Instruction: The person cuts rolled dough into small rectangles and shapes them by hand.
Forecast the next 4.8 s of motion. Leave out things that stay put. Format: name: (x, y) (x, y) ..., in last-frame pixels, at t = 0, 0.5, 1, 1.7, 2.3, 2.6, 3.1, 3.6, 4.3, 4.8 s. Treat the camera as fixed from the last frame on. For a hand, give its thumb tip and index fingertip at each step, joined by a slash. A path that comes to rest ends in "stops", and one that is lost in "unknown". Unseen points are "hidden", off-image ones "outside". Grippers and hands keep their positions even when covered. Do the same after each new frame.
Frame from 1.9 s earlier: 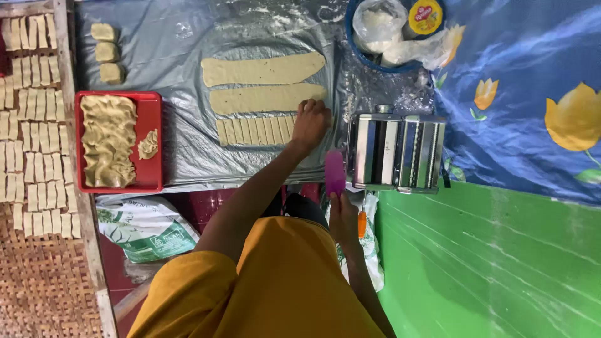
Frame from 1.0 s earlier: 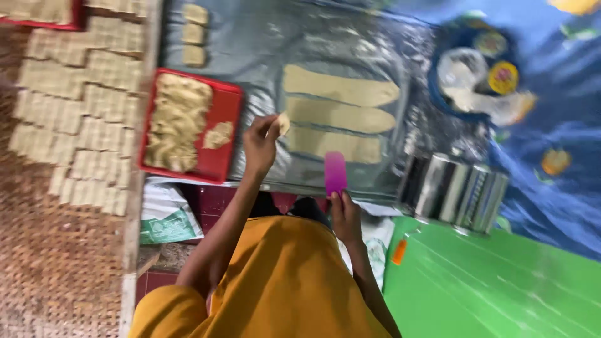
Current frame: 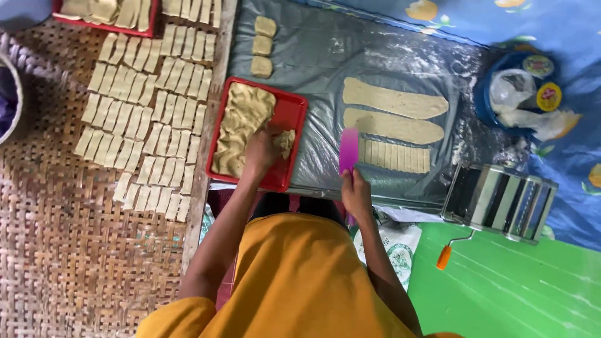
purple plastic spatula: (348, 157) (354, 126) (352, 124) (354, 136) (378, 145) (391, 164) (385, 163) (370, 149) (375, 140) (362, 130)
small dough scrap: hidden hidden hidden (351, 117) (349, 117) (348, 119) (332, 120) hidden hidden hidden
left hand: (279, 144)/(277, 129) (279, 140)/(280, 132) (336, 126)/(341, 115) (351, 124)/(349, 110) (345, 123)/(350, 110) (350, 124)/(351, 111) (332, 120)/(331, 118) (285, 146)/(282, 141) (282, 141)/(282, 131) (315, 128)/(313, 119)
right hand: (346, 171)/(346, 172) (352, 138)/(356, 141) (346, 142)/(350, 143) (350, 155)/(352, 158) (379, 158)/(374, 167) (392, 176)/(388, 178) (386, 176)/(384, 180) (373, 162)/(372, 166) (375, 152)/(374, 157) (361, 142)/(364, 146)

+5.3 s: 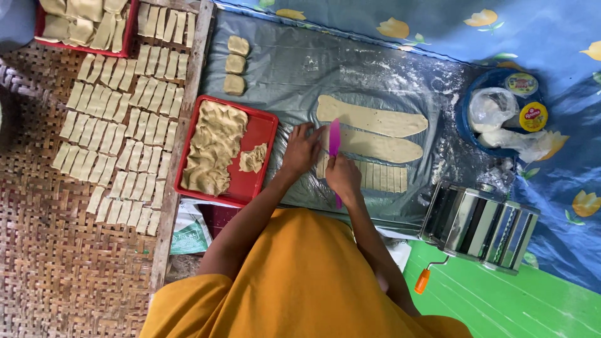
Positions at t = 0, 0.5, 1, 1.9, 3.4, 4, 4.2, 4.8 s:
left hand: (319, 145)/(323, 126) (322, 147)/(325, 130) (325, 146)/(329, 126) (323, 143)/(328, 123) (327, 152)/(331, 130) stops
right hand: (332, 156)/(335, 162) (331, 158)/(336, 161) (324, 152)/(329, 158) (327, 172)/(333, 173) (340, 162)/(345, 165) (336, 154)/(339, 160) (333, 154)/(338, 159) (329, 161)/(335, 165)

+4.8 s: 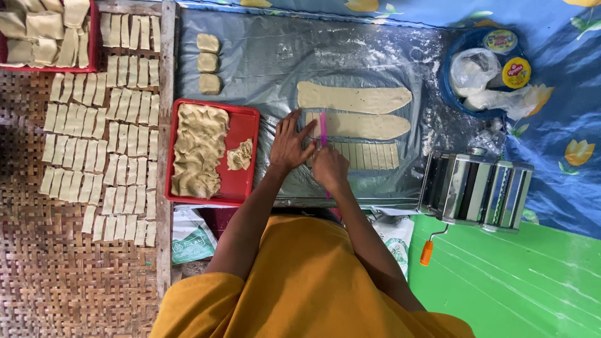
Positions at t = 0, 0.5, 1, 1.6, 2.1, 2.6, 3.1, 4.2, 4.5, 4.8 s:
purple plastic spatula: (324, 135) (325, 148) (324, 141) (331, 130) (330, 130) (330, 130) (329, 131) (332, 151) (331, 135) (335, 130)
right hand: (318, 152)/(325, 154) (319, 168)/(324, 170) (318, 160)/(325, 158) (328, 142)/(334, 146) (325, 142)/(333, 146) (326, 142)/(332, 147) (323, 146)/(329, 150) (327, 166)/(333, 170) (324, 150)/(329, 156) (332, 143)/(337, 148)

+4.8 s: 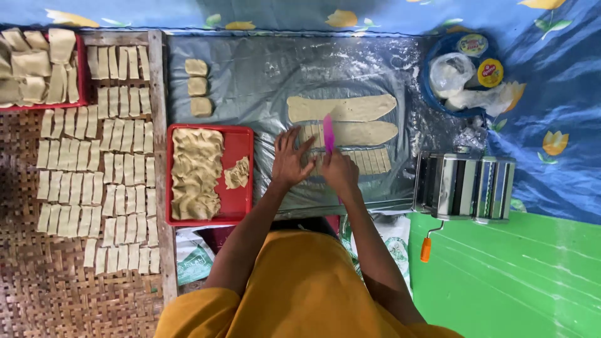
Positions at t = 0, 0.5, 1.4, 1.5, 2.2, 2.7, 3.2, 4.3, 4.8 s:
purple plastic spatula: (329, 140) (334, 141) (333, 145) (332, 146) (335, 153) (342, 137) (343, 140) (342, 152) (345, 159)
left hand: (315, 159)/(314, 137) (317, 156)/(312, 135) (316, 154)/(310, 133) (316, 154)/(310, 132) (316, 156)/(311, 134) (311, 153)/(310, 136) (337, 150)/(336, 129) stops
right hand: (327, 153)/(332, 157) (332, 155)/(338, 158) (329, 161)/(334, 164) (331, 162)/(336, 165) (332, 168)/(337, 171) (341, 151)/(346, 152) (342, 153)/(348, 156) (340, 167)/(345, 171) (344, 173)/(350, 176)

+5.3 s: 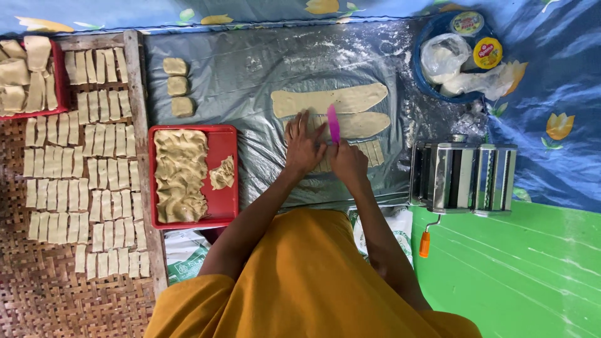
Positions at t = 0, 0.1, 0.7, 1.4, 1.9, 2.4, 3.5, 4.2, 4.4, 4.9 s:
purple plastic spatula: (334, 131) (336, 132) (335, 133) (339, 151) (335, 138) (343, 133) (340, 130) (346, 149) (340, 133) (345, 132)
left hand: (325, 145)/(325, 123) (328, 144)/(327, 124) (329, 146)/(327, 124) (329, 142)/(325, 123) (328, 145)/(326, 124) (335, 145)/(334, 124) (334, 144)/(333, 124) (333, 142)/(331, 122) (333, 143)/(333, 121) (338, 145)/(336, 122)
right hand: (333, 145)/(340, 148) (335, 147)/(342, 148) (334, 148)/(340, 149) (339, 166)/(345, 170) (334, 154)/(340, 157) (343, 148)/(349, 149) (337, 146)/(345, 148) (346, 165)/(351, 168) (336, 148)/(345, 151) (345, 146)/(351, 147)

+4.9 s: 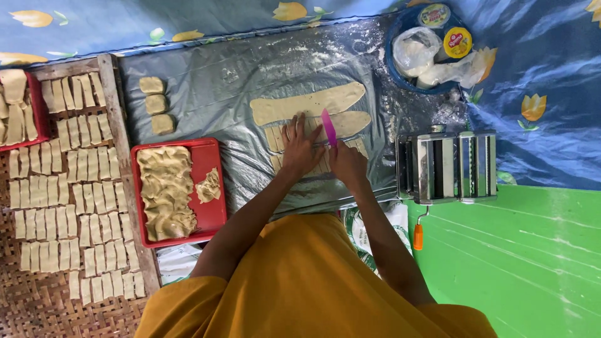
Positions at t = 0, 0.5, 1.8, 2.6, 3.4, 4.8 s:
purple plastic spatula: (331, 134) (329, 133) (337, 139) (341, 133) (349, 149) (351, 131)
left hand: (324, 147)/(320, 125) (324, 147)/(320, 125) (326, 146)/(320, 126) (339, 142)/(333, 119) (339, 140)/(333, 120) (340, 143)/(337, 123)
right hand: (332, 148)/(338, 149) (328, 149)/(336, 150) (336, 154)/(343, 155) (342, 148)/(347, 148) (351, 165)/(356, 166) (354, 146)/(357, 148)

